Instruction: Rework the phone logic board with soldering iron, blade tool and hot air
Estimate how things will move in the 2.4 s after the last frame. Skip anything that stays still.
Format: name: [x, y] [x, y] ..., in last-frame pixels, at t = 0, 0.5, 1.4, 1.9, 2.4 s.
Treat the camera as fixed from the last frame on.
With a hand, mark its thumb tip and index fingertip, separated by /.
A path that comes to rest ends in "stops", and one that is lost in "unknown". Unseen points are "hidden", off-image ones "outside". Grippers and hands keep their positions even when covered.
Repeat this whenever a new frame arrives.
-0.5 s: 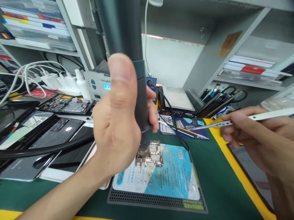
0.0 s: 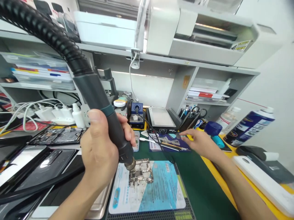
black hot air gun: [106, 111] [90, 109] [83, 111] [114, 115] [121, 119]
black soldering iron: [151, 126] [149, 117] [176, 120] [158, 150] [155, 150]
left hand: [91, 105]/[126, 123] [66, 94]/[113, 116] [60, 94]/[109, 115] [98, 105]/[131, 125] [103, 106]/[136, 126]
right hand: [180, 136]/[178, 136] [134, 123]/[136, 114] [182, 113]/[178, 119] [160, 146]/[164, 153] [158, 154]/[158, 153]

